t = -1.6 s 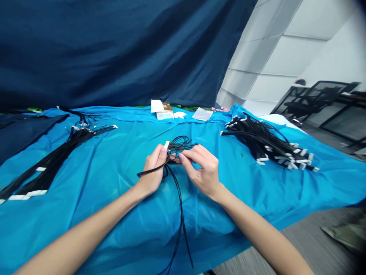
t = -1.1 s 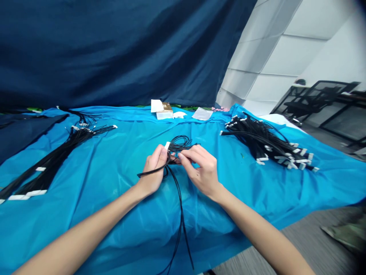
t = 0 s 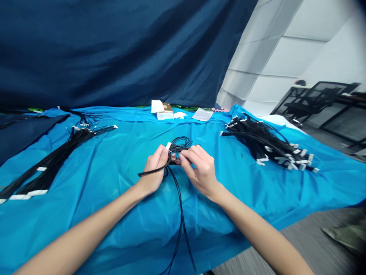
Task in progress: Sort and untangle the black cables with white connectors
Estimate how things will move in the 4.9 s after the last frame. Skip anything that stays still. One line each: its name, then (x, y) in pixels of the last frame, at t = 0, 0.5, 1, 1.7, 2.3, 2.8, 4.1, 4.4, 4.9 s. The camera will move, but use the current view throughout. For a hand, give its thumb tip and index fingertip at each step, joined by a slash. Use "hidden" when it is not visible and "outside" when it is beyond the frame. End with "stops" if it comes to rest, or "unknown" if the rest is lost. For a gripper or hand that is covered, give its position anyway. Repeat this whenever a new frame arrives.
black cable harness with white connectors: (173, 156) (173, 156) (173, 157) (174, 157) (172, 157) (161, 149) (171, 156) stops
left hand: (169, 149)/(171, 159) (170, 149)/(171, 160) (170, 151)/(172, 161) (171, 151)/(172, 162) (168, 148)/(169, 158) (153, 140)/(157, 143) (165, 151)/(168, 150) (168, 152)/(172, 153) (167, 153)/(171, 153)
right hand: (181, 158)/(178, 159) (179, 157)/(179, 163) (180, 158)/(181, 166) (180, 158)/(182, 168) (178, 159)/(176, 157) (178, 158)/(180, 158) (173, 166)/(168, 165) (173, 168)/(170, 164) (178, 171)/(172, 166)

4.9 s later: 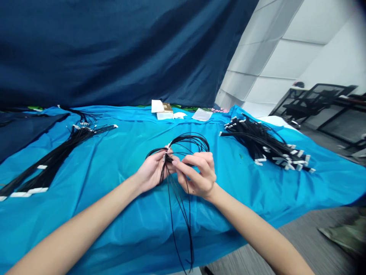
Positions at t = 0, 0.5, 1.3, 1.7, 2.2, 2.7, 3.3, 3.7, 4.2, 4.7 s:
left hand: (167, 153)/(171, 152) (167, 147)/(169, 155) (167, 148)/(169, 155) (165, 147)/(168, 155) (166, 147)/(168, 156) (168, 148)/(169, 158) (172, 151)/(174, 159) (161, 142)/(164, 149) (167, 146)/(168, 154) (165, 147)/(169, 153)
right hand: (178, 170)/(172, 165) (218, 137)/(211, 134) (182, 157)/(183, 158) (181, 157)/(182, 160) (183, 157)/(182, 158) (182, 156)/(182, 158) (179, 159)/(178, 160) (185, 153)/(184, 139) (197, 146)/(193, 138) (196, 145)/(194, 134)

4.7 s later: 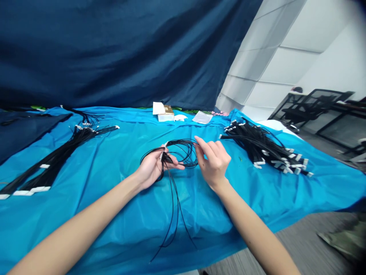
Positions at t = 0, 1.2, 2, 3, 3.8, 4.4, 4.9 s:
left hand: (166, 149)/(171, 154) (165, 144)/(166, 153) (170, 151)/(171, 161) (171, 152)/(172, 162) (160, 144)/(163, 148) (160, 149)/(164, 149) (163, 152)/(166, 151)
right hand: (197, 147)/(195, 136) (207, 142)/(206, 138) (181, 159)/(179, 161) (179, 161)/(177, 162) (186, 153)/(189, 153) (172, 167)/(169, 165) (170, 169)/(168, 164)

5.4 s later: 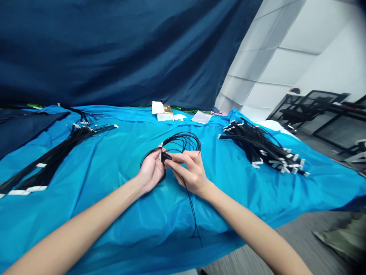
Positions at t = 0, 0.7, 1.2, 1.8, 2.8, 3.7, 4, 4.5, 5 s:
black cable harness with white connectors: (168, 155) (168, 155) (171, 159) (170, 158) (170, 158) (172, 159) (173, 160) (174, 162) (167, 155)
left hand: (162, 150)/(165, 150) (164, 148)/(166, 152) (168, 149)/(172, 155) (167, 148)/(170, 155) (167, 148)/(169, 154) (168, 150)/(171, 159) (168, 151)/(171, 159) (172, 153)/(176, 160) (163, 143)/(166, 150)
right hand: (172, 167)/(167, 163) (225, 136)/(225, 126) (183, 155)/(182, 156) (183, 157)/(183, 159) (180, 158)/(181, 162) (181, 158)/(179, 158) (179, 160)/(177, 162) (179, 159)/(177, 163) (182, 159)/(179, 153)

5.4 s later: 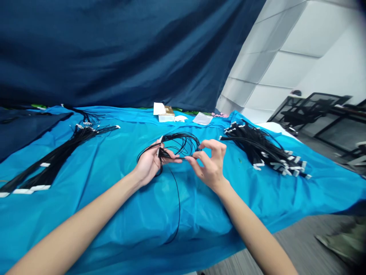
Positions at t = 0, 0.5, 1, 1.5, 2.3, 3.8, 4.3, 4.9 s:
black cable harness with white connectors: (165, 152) (164, 150) (169, 155) (176, 155) (176, 155) (177, 157) (177, 157) (179, 165)
left hand: (162, 144)/(164, 149) (158, 144)/(162, 147) (168, 143)/(167, 152) (171, 149)/(174, 158) (171, 150)/(171, 160) (173, 150)/(172, 160) stops
right hand: (187, 158)/(193, 159) (174, 175)/(168, 180) (226, 141)/(227, 130) (184, 159)/(182, 168) (183, 160)/(181, 171) (181, 159)/(182, 171) (180, 160)/(179, 170) (178, 160)/(177, 146)

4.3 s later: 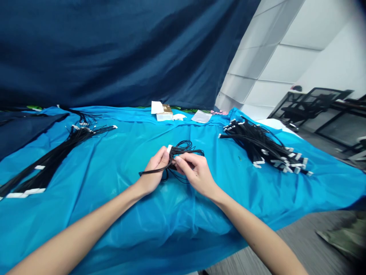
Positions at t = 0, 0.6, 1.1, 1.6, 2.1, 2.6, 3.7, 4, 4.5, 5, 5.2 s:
black cable harness with white connectors: (174, 157) (177, 165) (180, 162) (188, 151) (179, 162) (149, 169) (149, 170) (150, 168) (156, 184) stops
left hand: (170, 151)/(171, 160) (172, 151)/(172, 160) (175, 160)/(175, 152) (145, 136)/(151, 140) (160, 141)/(169, 143) (141, 133)/(145, 134) (141, 129)/(149, 126) (139, 126)/(147, 121) (153, 135)/(162, 129) (159, 139)/(164, 134) (159, 140)/(164, 135)
right hand: (177, 160)/(177, 171) (175, 160)/(174, 146) (192, 141)/(191, 138) (215, 131)/(212, 127) (205, 144)/(199, 129) (165, 213)/(148, 231) (163, 209)/(154, 231) (171, 177)/(151, 171) (166, 161)/(162, 162) (178, 152)/(174, 155) (178, 151)/(176, 153)

